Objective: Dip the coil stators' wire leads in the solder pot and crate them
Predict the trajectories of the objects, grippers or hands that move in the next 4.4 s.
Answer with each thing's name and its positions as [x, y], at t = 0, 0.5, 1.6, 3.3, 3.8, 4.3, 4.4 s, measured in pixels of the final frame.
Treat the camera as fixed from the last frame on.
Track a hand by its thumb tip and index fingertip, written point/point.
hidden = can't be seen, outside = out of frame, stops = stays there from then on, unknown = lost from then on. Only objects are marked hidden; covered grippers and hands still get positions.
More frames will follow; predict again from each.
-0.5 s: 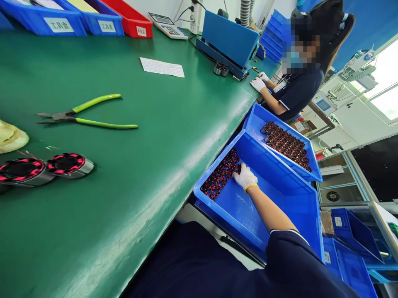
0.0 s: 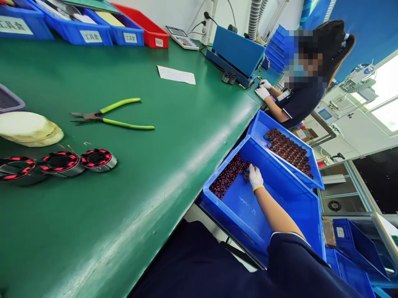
bunch of three coil stators: [61, 163] [61, 163] [48, 163] [236, 179] hidden hidden hidden

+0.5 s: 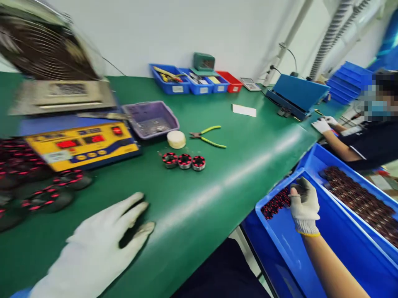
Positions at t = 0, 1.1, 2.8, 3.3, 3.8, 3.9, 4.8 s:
black and red coil stator: [47, 199] [47, 199] [47, 199] [47, 199] [82, 205] [92, 204] [96, 190]
bunch of three coil stators: [184, 161] [179, 160] [279, 211] hidden hidden hidden hidden
left hand: [149, 224]/[147, 207] [139, 234]/[144, 214] unknown
right hand: [291, 187]/[300, 178] [175, 183]/[183, 162] [274, 217]/[277, 215] unknown

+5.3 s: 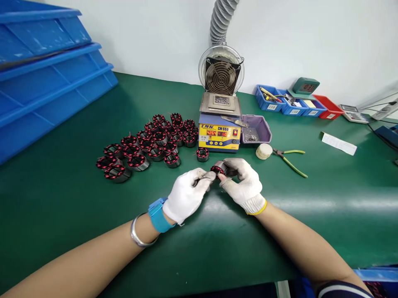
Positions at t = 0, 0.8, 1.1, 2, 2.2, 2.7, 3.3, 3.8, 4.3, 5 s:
black and red coil stator: [220, 170] [231, 76] [218, 74] [205, 112] [195, 148] [220, 121] [233, 88] [235, 84] [233, 84] [243, 180]
black and red coil stator: [203, 154] [203, 154] [203, 154] [203, 154] [203, 154] [203, 154] [206, 159] [208, 166] stops
left hand: [210, 177]/[207, 186] [214, 178]/[216, 176] [214, 179]/[218, 179] [205, 164]/[203, 150] [195, 162]/[195, 149] [202, 159]/[198, 144] [210, 166]/[208, 159] [212, 170]/[207, 152] [210, 170]/[206, 155] [214, 172]/[205, 155]
right hand: [221, 175]/[225, 163] [227, 84]/[230, 74] [223, 89]/[219, 80] [199, 109]/[201, 98] [188, 146]/[193, 130] [214, 120]/[219, 114] [227, 91]/[230, 85] [228, 86]/[231, 81] [229, 82]/[232, 82] [227, 181]/[225, 168]

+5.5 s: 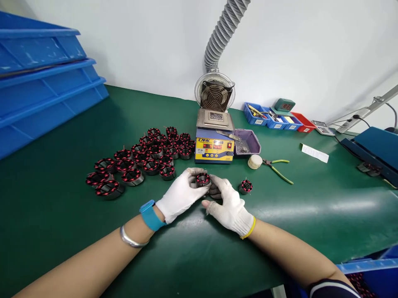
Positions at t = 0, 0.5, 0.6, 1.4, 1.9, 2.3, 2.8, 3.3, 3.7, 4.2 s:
black and red coil stator: [202, 180] [205, 185] [203, 183] [213, 185] [216, 180] [224, 143] [224, 93] [223, 98] [216, 106] [192, 163]
left hand: [211, 186]/[204, 172] [212, 191]/[206, 173] [209, 191]/[203, 172] [211, 194]/[209, 198] [183, 168]/[193, 178] [201, 176]/[207, 190] [213, 182]/[212, 192] [216, 185]/[214, 192] [206, 174]/[205, 166] [193, 171]/[191, 158]
right hand: [204, 204]/[209, 176] [209, 188]/[207, 177] [208, 188]/[207, 178] [214, 191]/[218, 173] [217, 185]/[222, 170] [224, 145]/[229, 134] [222, 101]/[225, 95] [220, 106]/[222, 100] [214, 106]/[218, 100] [187, 160]/[193, 165]

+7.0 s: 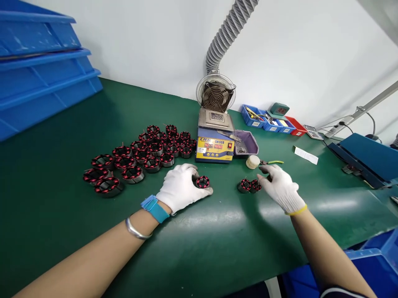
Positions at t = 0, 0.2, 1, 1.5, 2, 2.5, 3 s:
black and red coil stator: [202, 182] [202, 186] [212, 179] [212, 177] [212, 173] stops
left hand: [210, 188]/[200, 175] [212, 190]/[205, 181] [213, 191]/[207, 194] [208, 176]/[202, 184] [214, 190]/[214, 180] [210, 185]/[200, 180] [190, 175]/[188, 179]
right hand: [257, 180]/[254, 174] [224, 198]/[222, 186] [211, 186]/[216, 170] [213, 180]/[217, 169] [218, 172]/[215, 167] [220, 173]/[219, 164] [215, 179]/[219, 164]

